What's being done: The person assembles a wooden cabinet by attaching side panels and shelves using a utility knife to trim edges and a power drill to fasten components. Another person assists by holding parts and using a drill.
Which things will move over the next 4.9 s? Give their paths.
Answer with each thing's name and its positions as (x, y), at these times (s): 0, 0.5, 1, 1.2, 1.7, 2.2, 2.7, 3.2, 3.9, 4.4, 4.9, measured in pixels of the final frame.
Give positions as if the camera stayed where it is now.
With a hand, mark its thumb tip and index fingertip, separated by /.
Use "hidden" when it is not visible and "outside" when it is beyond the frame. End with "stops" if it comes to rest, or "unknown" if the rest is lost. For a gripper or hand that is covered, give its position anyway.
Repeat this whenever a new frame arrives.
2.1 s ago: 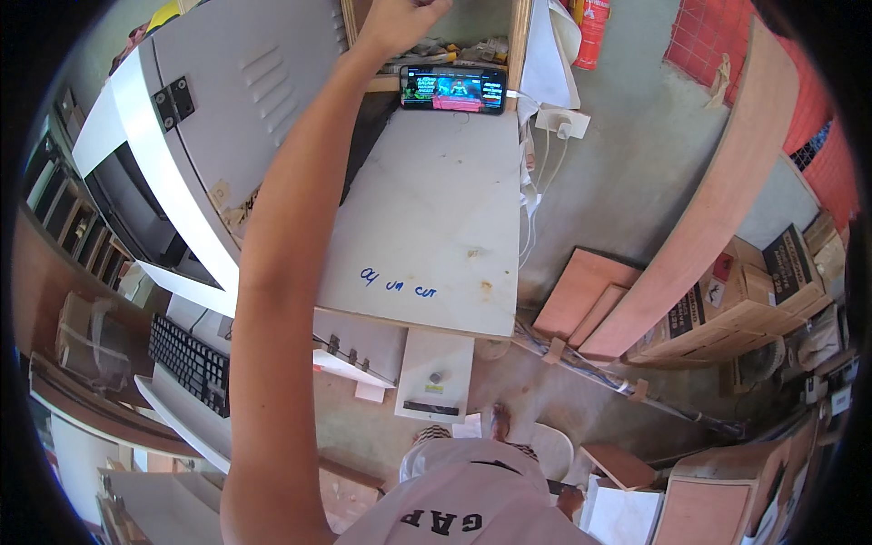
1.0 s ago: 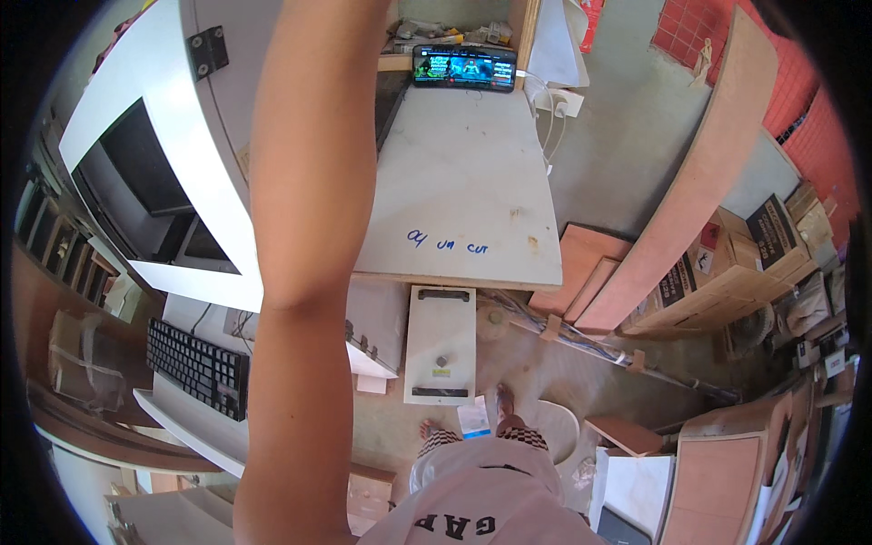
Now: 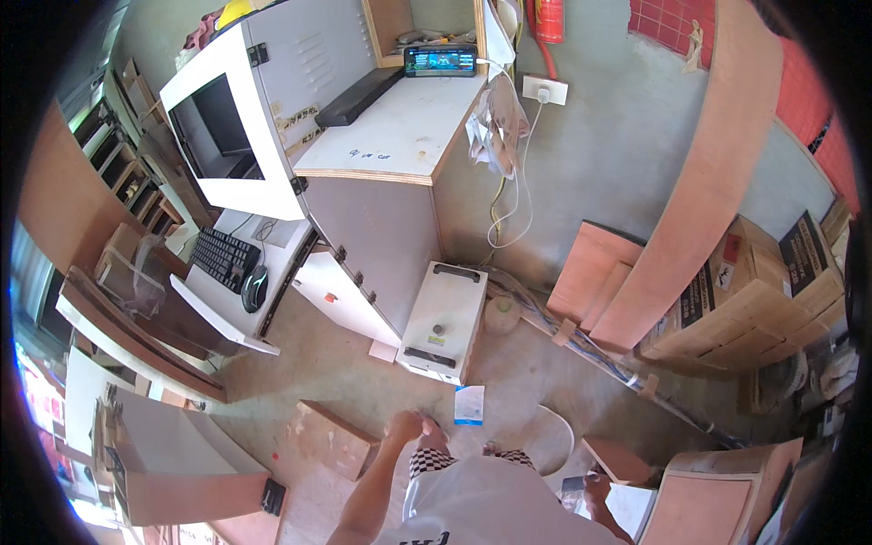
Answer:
dark gray piece of sandpaper: (574, 484) (597, 464) (591, 427) (597, 411) hidden hidden hidden outside hidden hidden hidden
left hand: (423, 418)/(415, 420) (428, 451)/(422, 453) (437, 477)/(431, 478) (432, 486)/(430, 489) outside outside outside unknown
right hand: (585, 477)/(592, 476) (606, 455)/(612, 453) (598, 420)/(606, 415) (594, 399)/(598, 389) (455, 473)/(453, 463) outside/(341, 542) outside outside outside unknown

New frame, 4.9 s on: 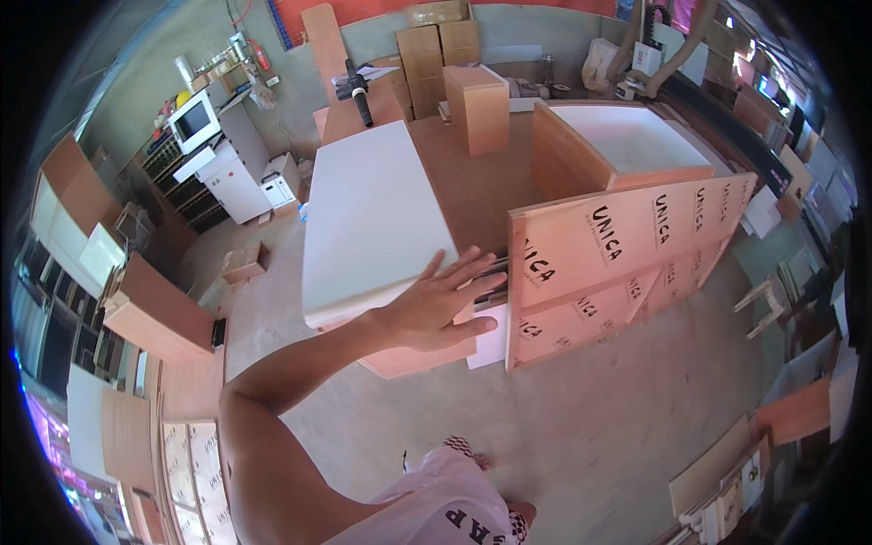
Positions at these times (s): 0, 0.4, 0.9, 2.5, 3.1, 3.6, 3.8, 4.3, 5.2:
dark gray piece of sandpaper: outside outside (646, 534) (822, 406) hidden hidden hidden hidden hidden
left hand: (488, 329)/(498, 274) (582, 391)/(574, 373) (602, 403)/(581, 398) unknown
right hand: (556, 521)/(545, 526) outside (645, 528)/(636, 533) (823, 405)/(822, 413) unknown

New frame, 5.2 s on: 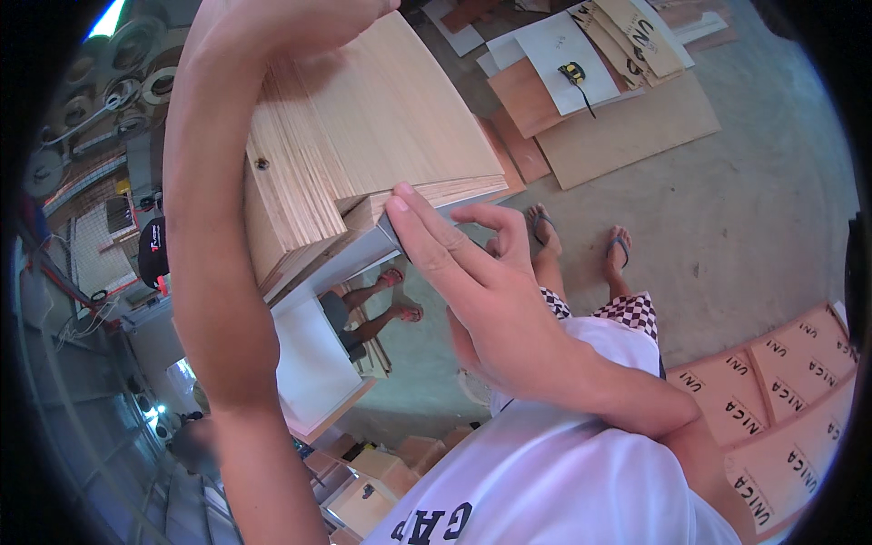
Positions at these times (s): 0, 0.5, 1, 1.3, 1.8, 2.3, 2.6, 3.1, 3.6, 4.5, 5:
dark gray piece of sandpaper: (392, 234) (382, 245) (376, 217) (423, 197) (430, 207) (545, 176) (618, 204) (533, 206) (548, 188) (562, 262) (552, 362)
wide white plywood drawer: (334, 266) (334, 266) (334, 266) (334, 266) (334, 266) (334, 266) (334, 266) (334, 266) (324, 299) (315, 312) (322, 326)
left hand: outside (379, 6)/outside (381, 6)/outside (381, 10)/outside (385, 1)/outside outside (132, 418)/(138, 414) (280, 331)/(283, 325) (269, 319)/(277, 306) (279, 342)/(288, 324) (285, 364)/(285, 348)
right hand: (464, 288)/(389, 193) (459, 294)/(377, 195) (459, 285)/(387, 180) (460, 285)/(417, 183) (470, 275)/(428, 177) (547, 200)/(536, 157) (580, 168)/(566, 93) (495, 195)/(499, 128) (498, 178)/(516, 121) (532, 245)/(540, 186) (546, 337)/(541, 273)

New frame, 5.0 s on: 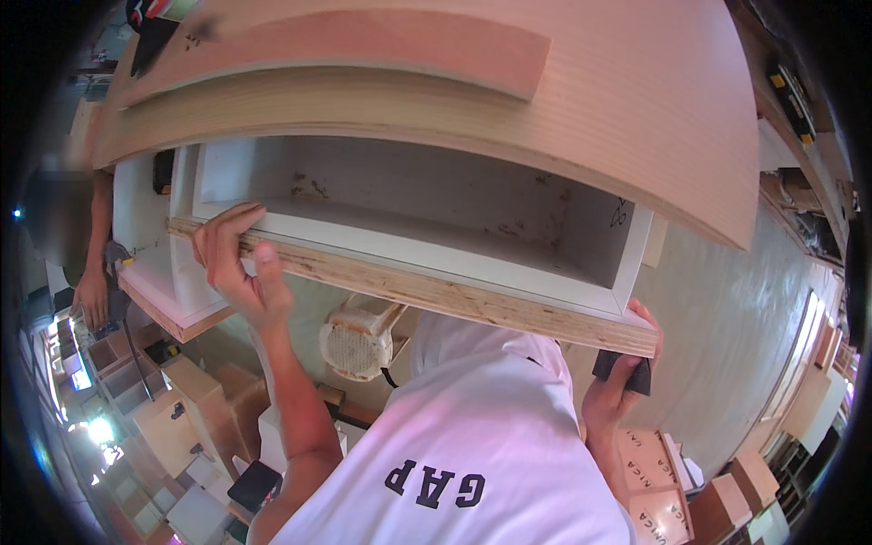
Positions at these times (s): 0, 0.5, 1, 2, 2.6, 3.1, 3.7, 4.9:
dark gray piece of sandpaper: (623, 371) (650, 373) (642, 327) hidden hidden (574, 322) (606, 305) (588, 389)
wide white plywood drawer: (422, 225) (403, 268) (373, 230) (491, 178) (471, 199) (405, 197) (466, 170) (454, 377)
left hand: (273, 236)/(259, 208) (276, 288)/(259, 259) (289, 282)/(271, 285) (341, 339)/(328, 315) (329, 338)/(306, 308) (309, 322)/(289, 300) (343, 314)/(316, 294) (349, 302)/(278, 281)
right hand: (642, 353)/(636, 308) (655, 358)/(648, 326) (635, 307)/(633, 293) (600, 303)/(582, 280) (628, 324)/(616, 305) (606, 306)/(597, 292) (629, 289)/(606, 290) (578, 385)/(579, 383)

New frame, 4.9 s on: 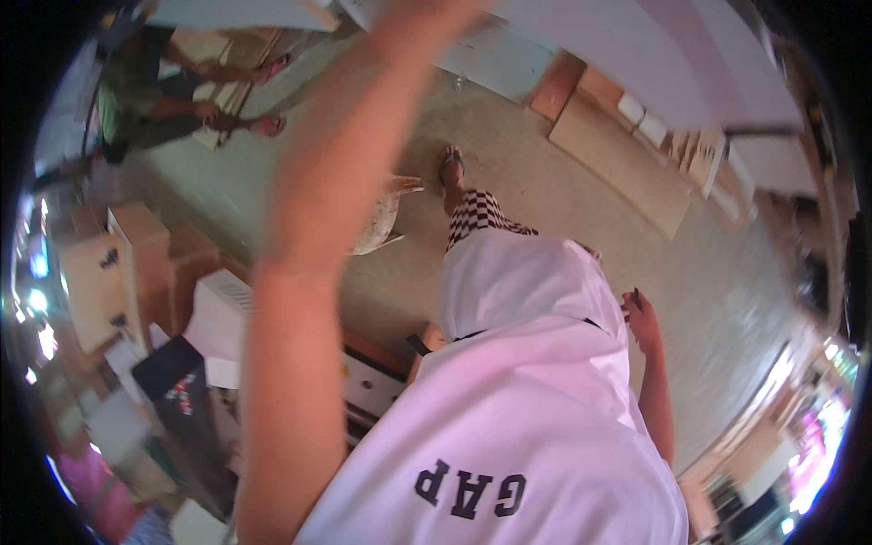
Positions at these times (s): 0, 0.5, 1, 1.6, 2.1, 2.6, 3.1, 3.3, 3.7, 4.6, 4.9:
dark gray piece of sandpaper: (636, 300) (559, 304) (558, 295) (783, 126) (782, 111) (770, 117) (770, 122) (770, 124) (759, 134) (777, 104) (765, 137)
wide white plywood drawer: (654, 54) outside outside outside (712, 5) outside outside outside (741, 3) outside outside
right hand: (628, 291)/(624, 295) (563, 291)/(558, 292) (573, 291)/(572, 282) (766, 149)/(798, 128) (750, 153)/(798, 112) (737, 162)/(792, 115) (743, 160)/(792, 113) (740, 176)/(792, 122) (742, 190)/(775, 129) (744, 170)/(786, 117) (735, 193)/(782, 135)

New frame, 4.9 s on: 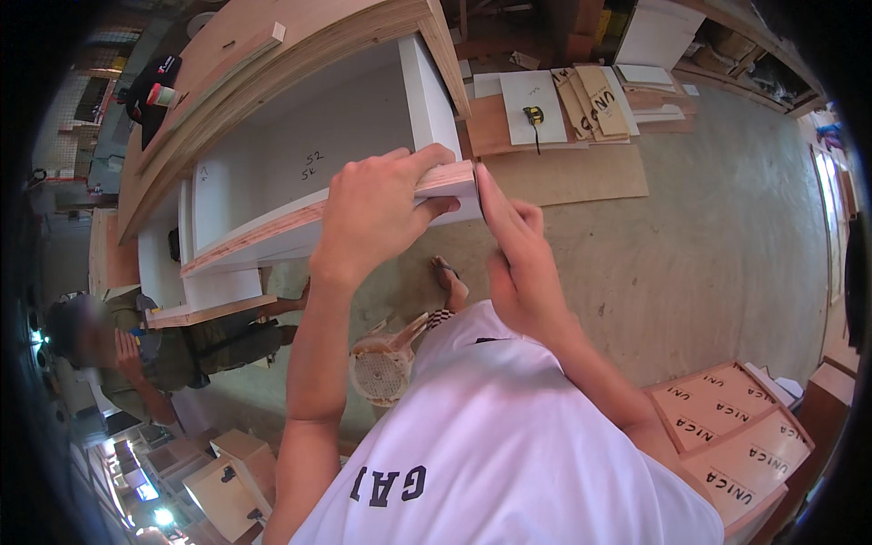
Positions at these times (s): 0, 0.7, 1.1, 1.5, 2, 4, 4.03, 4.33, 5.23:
dark gray piece of sandpaper: (480, 191) (464, 158) (492, 233) (494, 255) (492, 242) (498, 217) (492, 225) (485, 229) (473, 206)
wide white plywood drawer: (320, 170) (323, 176) (305, 180) (311, 167) (309, 178) (338, 195) (335, 197) (328, 190) (348, 181)
left hand: (449, 206)/(444, 163) (446, 212)/(442, 152) (470, 172)/(398, 116) (442, 82)/(416, 81) (441, 60)/(439, 60) (452, 49)/(451, 57) (448, 50)/(448, 57) (441, 43)/(437, 50) (415, 55)/(415, 62)
right hand: (506, 261)/(478, 177) (497, 251)/(472, 162) (499, 255)/(474, 162) (502, 264)/(479, 173) (505, 259)/(477, 165) (501, 252)/(501, 175) (497, 254)/(495, 179) (494, 253)/(492, 185) (469, 268)/(486, 189)

